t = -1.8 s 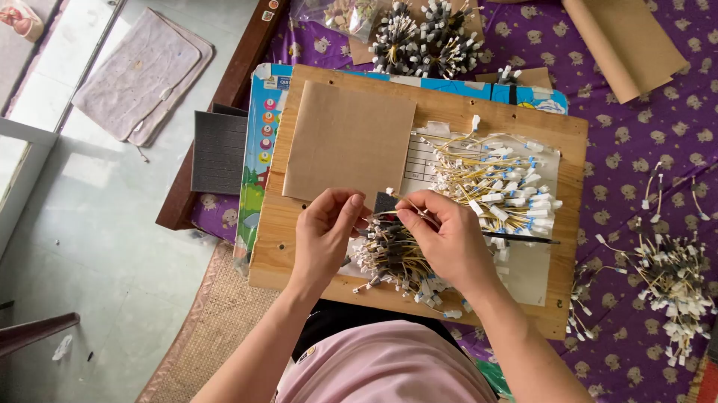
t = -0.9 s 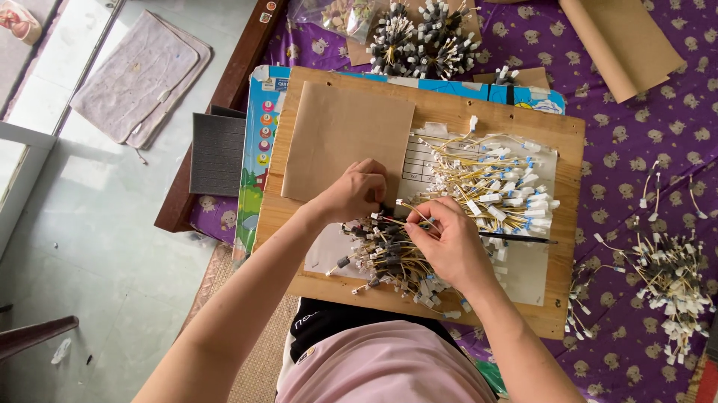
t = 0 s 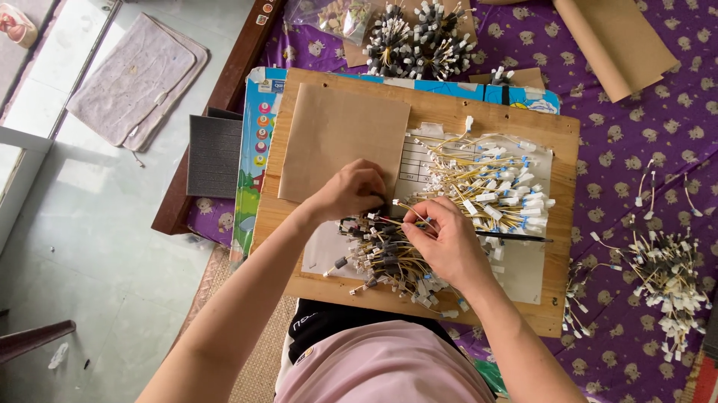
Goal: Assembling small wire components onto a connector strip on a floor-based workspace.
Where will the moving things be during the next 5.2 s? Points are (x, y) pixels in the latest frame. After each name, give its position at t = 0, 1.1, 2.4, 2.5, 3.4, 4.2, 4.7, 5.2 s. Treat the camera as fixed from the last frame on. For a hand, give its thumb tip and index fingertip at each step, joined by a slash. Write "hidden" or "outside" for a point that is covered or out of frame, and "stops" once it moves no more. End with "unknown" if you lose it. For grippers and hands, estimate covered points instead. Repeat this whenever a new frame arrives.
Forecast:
yellow wire with white connectors: (418, 216) (413, 224) (420, 207) (422, 208) (421, 223) (414, 231) (421, 225) (415, 225)
small grey foam piece: (378, 201) (396, 227) (402, 218) (402, 215) (402, 225) (395, 231) (403, 229) hidden
left hand: (383, 201)/(384, 192) (395, 240)/(367, 191) (395, 239)/(402, 242) (384, 229)/(401, 225) (404, 238)/(396, 180) (365, 207)/(372, 177) (391, 241)/(365, 163) (394, 247)/(384, 189)
right hand: (408, 227)/(408, 222) (409, 226)/(404, 215) (413, 213)/(414, 211) (415, 220)/(418, 219) (411, 227)/(411, 227) (412, 236)/(410, 232) (418, 241)/(420, 243) (438, 222)/(429, 227)

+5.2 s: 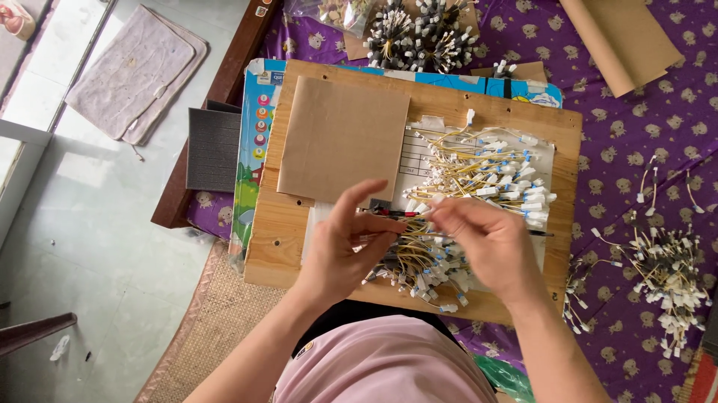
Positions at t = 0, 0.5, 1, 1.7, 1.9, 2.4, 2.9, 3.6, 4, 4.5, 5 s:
yellow wire with white connectors: hidden hidden (401, 218) (397, 213) (398, 213) (398, 212) (400, 215) (402, 215) (405, 217) (410, 229) (410, 235)
small grey foam piece: hidden hidden hidden (359, 196) (351, 187) (350, 180) (383, 221) (391, 224) (395, 219) (402, 233) (400, 235)
left hand: (393, 241)/(384, 183) (337, 200)/(335, 188) (385, 203)/(375, 201) (374, 156)/(361, 188) (366, 144)/(356, 183) (336, 136)/(341, 179) (374, 231)/(359, 214) (391, 218)/(378, 224) (379, 223)/(383, 241) (401, 241)/(402, 217) (359, 202)/(383, 196)
right hand: (438, 216)/(429, 221) (382, 214)/(381, 211) (403, 218)/(396, 196) (405, 217)/(393, 210) (406, 214)/(396, 210) (405, 212)/(398, 211) (403, 215)/(395, 212) (409, 219)/(399, 212) (408, 214)/(406, 219) (413, 231)/(413, 238) (414, 237)/(411, 242)

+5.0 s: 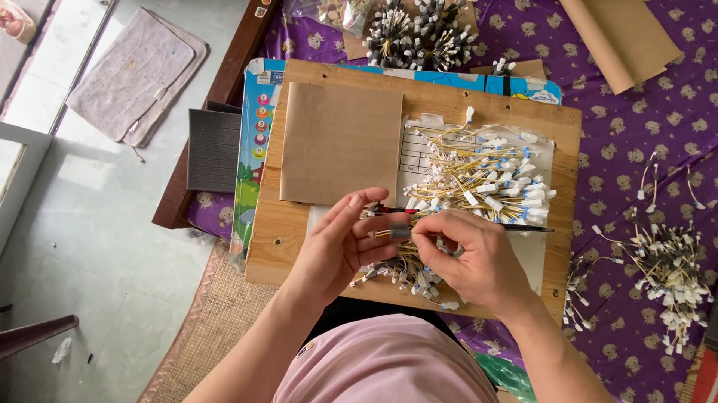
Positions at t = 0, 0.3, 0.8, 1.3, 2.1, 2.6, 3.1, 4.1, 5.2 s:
bundle of foam-wrapped wires: (408, 269) (408, 269) (402, 246) (408, 246) (433, 271) (554, 242) (589, 242) (603, 241) (596, 261)
left hand: (358, 200)/(383, 194) (408, 249)/(400, 198) (391, 253)/(400, 246) (369, 262)/(370, 251) (310, 227)/(312, 217) (381, 287)/(371, 249) (359, 275)/(364, 269) (390, 260)/(380, 256) (455, 277)/(442, 292)
right hand: (414, 234)/(410, 239) (417, 235)/(416, 246) (428, 266)/(402, 221) (400, 267)/(393, 230) (415, 266)/(422, 250) (519, 234)/(530, 202) (591, 235)/(595, 205) (613, 236)/(631, 203) (564, 261)/(589, 217)

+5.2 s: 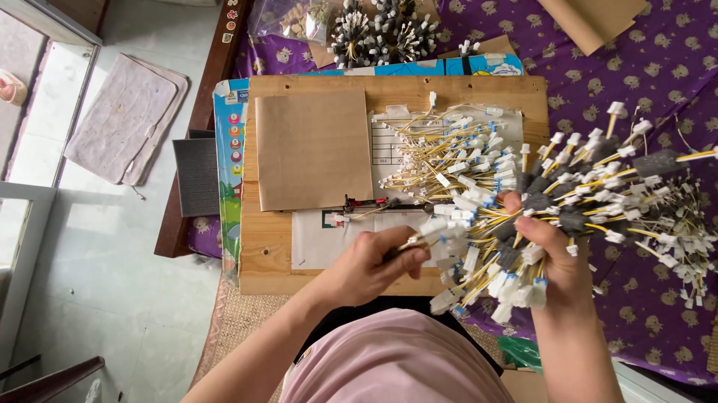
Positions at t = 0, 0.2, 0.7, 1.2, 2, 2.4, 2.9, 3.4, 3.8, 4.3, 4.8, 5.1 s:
bundle of foam-wrapped wires: (544, 215) (553, 215) (549, 224) (533, 218) (473, 221) (466, 225) (450, 231) (449, 221) (437, 241) (544, 250) outside (646, 263)
left hand: (424, 255)/(417, 272) (373, 222)/(377, 233) (361, 223)/(361, 218) (421, 247)/(436, 258) (456, 243)/(431, 204) (447, 258)/(438, 219) (421, 225)/(427, 182) (427, 227)/(410, 175) (398, 218)/(414, 193) (367, 197)/(401, 180) (338, 208)/(369, 200) (324, 213)/(348, 207)
right hand: (522, 222)/(542, 176) (536, 219)/(543, 186) (545, 229)/(534, 206) (559, 211)/(542, 202) (476, 232)/(454, 244) (442, 213)/(422, 209) (432, 223)/(417, 214) (403, 226)/(425, 188) (427, 227)/(416, 206) (564, 246)/(502, 186) outside (622, 249)/(642, 255)

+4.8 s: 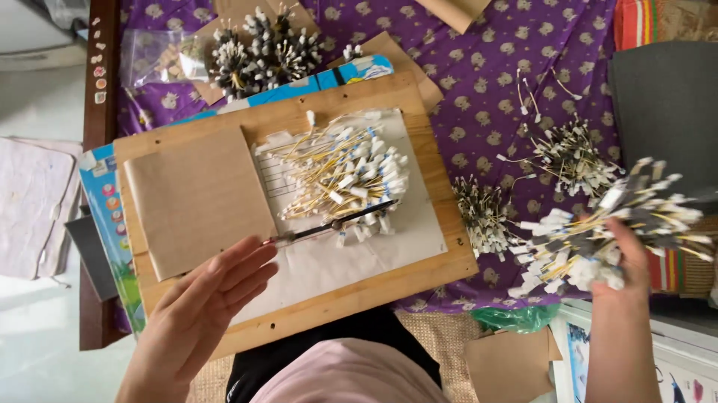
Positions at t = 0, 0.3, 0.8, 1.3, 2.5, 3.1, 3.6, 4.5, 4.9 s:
brown backing paper with grey foam strip: (200, 203) (200, 203) (200, 203) (197, 199) (170, 231) (178, 220) (174, 217) (179, 211) (179, 211)
bundle of foam-wrapped wires: (600, 229) (546, 214) (488, 205) stops
yellow wire with white connectors: hidden hidden hidden hidden hidden hidden hidden (327, 129) (249, 236)
small grey foam piece: hidden hidden hidden hidden hidden hidden (228, 158) (179, 155) (165, 224)
left hand: (217, 264)/(258, 242) (205, 273)/(241, 254) (234, 290)/(255, 276) (143, 245)/(126, 245) (123, 200)/(136, 193) (215, 171)/(210, 156) (225, 151)/(228, 158) (201, 163)/(199, 165) (161, 215)/(135, 227)
right hand: (609, 220)/(606, 211) (527, 206)/(546, 205) (492, 171)/(503, 170) (445, 182)/(453, 178) (419, 206)/(441, 181) (415, 224)/(439, 196) (376, 136)/(369, 129) (330, 126)/(330, 131) (244, 243)/(239, 242)

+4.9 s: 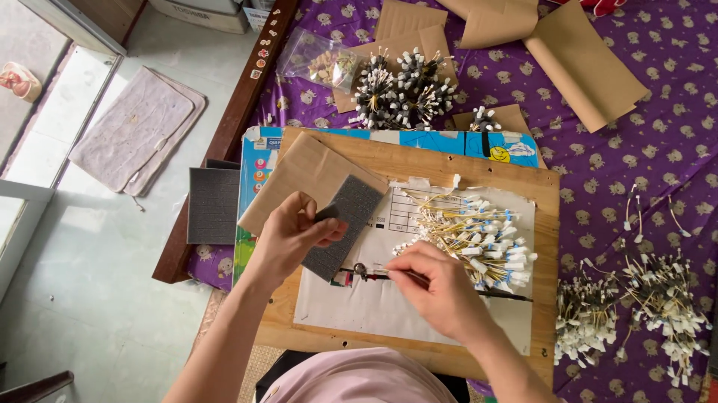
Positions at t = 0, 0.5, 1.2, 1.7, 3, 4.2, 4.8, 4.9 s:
yellow wire with white connectors: (398, 270) (390, 282) (392, 283) (393, 286) (410, 313) (421, 314) stops
yellow wire with white connectors: hidden hidden hidden hidden hidden (449, 196) (475, 188) (456, 230)
small grey foam piece: (332, 229) (353, 292) (380, 296) (382, 295) (389, 309) (416, 316) stops
small grey foam piece: hidden hidden hidden hidden hidden (358, 192) (341, 188) (334, 201)
left hand: (333, 220)/(309, 222) (346, 299)/(355, 294) (383, 293)/(376, 300) (379, 283)/(382, 291) (374, 322)/(376, 265) (356, 203)/(354, 182) (348, 201)/(330, 186) (341, 208)/(322, 199)
right hand: (393, 275)/(386, 271) (395, 291)/(383, 274) (395, 293)/(385, 279) (396, 298)/(388, 283) (403, 318)/(403, 325) (452, 205)/(446, 198) (468, 204)/(471, 203) (458, 236)/(453, 229)

